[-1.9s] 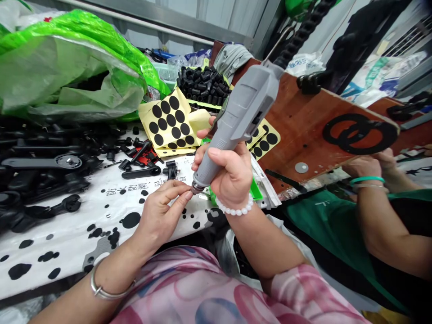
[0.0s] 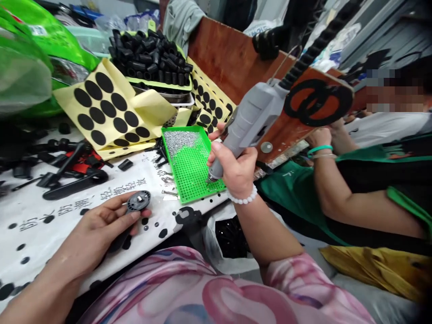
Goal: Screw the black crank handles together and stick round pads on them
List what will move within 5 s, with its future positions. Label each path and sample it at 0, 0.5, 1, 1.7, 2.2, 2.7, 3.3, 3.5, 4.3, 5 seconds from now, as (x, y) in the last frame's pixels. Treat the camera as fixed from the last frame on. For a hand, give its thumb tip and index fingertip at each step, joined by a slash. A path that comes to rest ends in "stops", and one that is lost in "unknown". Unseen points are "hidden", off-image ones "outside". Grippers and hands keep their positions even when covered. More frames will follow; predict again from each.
grey electric screwdriver: (246, 128) (233, 133) (228, 134) (272, 97) (233, 134) (228, 134) (229, 132) (244, 127) (221, 89) (196, 106)
left hand: (147, 209)/(141, 195) (149, 211)/(142, 197) (148, 211)/(143, 196) (148, 207)/(145, 193) (147, 211)/(146, 194) (146, 210)/(145, 194) (145, 211)/(145, 194) (146, 211)/(144, 194) (147, 209)/(148, 192) (147, 210)/(152, 197)
right hand: (213, 143)/(217, 128) (203, 146)/(209, 133) (197, 146)/(202, 137) (202, 125)/(205, 108) (199, 146)/(205, 136) (195, 147)/(202, 136) (195, 145)/(200, 134) (203, 142)/(208, 129) (114, 149)/(121, 113) (102, 163)/(118, 174)

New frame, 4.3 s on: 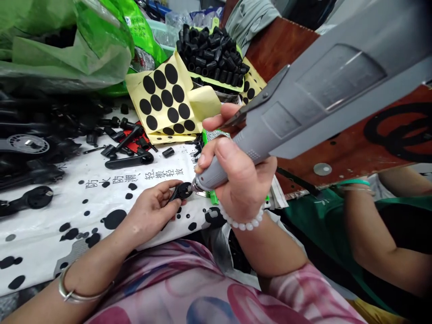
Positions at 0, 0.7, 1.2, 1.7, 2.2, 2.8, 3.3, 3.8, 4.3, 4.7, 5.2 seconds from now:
grey electric screwdriver: (317, 97) (274, 113) (275, 125) (309, 130) hidden (288, 147) (303, 128) (300, 47) stops
black crank handle with round joint: (178, 196) (176, 195) (174, 196) (173, 197) (172, 196) outside hidden hidden hidden hidden hidden
black crank handle with ring end: (129, 161) (129, 161) (129, 161) (129, 161) (129, 161) (129, 161) (133, 160) (79, 195) (55, 247) (54, 245) (85, 221)
small black round joint piece: hidden hidden hidden hidden hidden hidden hidden hidden hidden (116, 115) (70, 187)
left hand: (186, 199)/(184, 182) (186, 200)/(187, 187) (185, 202)/(187, 192) (184, 201)/(192, 191) (182, 196)/(183, 183) outside (134, 163)/(135, 147) (99, 187)/(96, 176) (63, 228)/(88, 215) (59, 226)/(79, 207) (91, 210)/(93, 184)
right hand: (204, 139)/(218, 107) (193, 151)/(193, 163) (196, 159)/(192, 167) unknown

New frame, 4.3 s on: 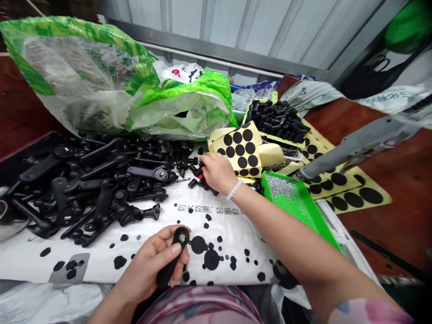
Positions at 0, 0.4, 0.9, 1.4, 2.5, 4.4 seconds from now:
grey electric screwdriver: (361, 144) (361, 144) (361, 144) (361, 144) (361, 144) (380, 136)
black crank handle with ring end: (173, 257) (172, 254) (192, 242) (207, 245) (223, 251) (229, 254)
small black round joint piece: hidden (203, 157) (208, 216) (212, 224) (227, 233) (221, 233)
left hand: (184, 243)/(188, 235) (182, 240)/(184, 227) (203, 234)/(193, 210) (215, 239)/(200, 209) (228, 250)/(217, 214) (227, 242)/(223, 222)
right hand: (205, 167)/(201, 163) (204, 162)/(199, 154) (204, 225)/(204, 209) (217, 240)/(214, 218) (233, 247)/(231, 224) (321, 159)/(413, 124)

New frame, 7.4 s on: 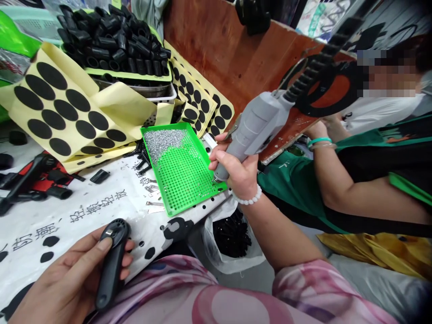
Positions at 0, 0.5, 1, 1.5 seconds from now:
grey electric screwdriver: (251, 133) (260, 120) hidden (138, 148)
black crank handle with ring end: (111, 264) (127, 265) stops
left hand: (127, 246)/(121, 231) (134, 241)/(131, 229) (133, 236)/(142, 226) (132, 235)/(143, 224)
right hand: (216, 151)/(219, 141) (214, 142)/(206, 122) unknown

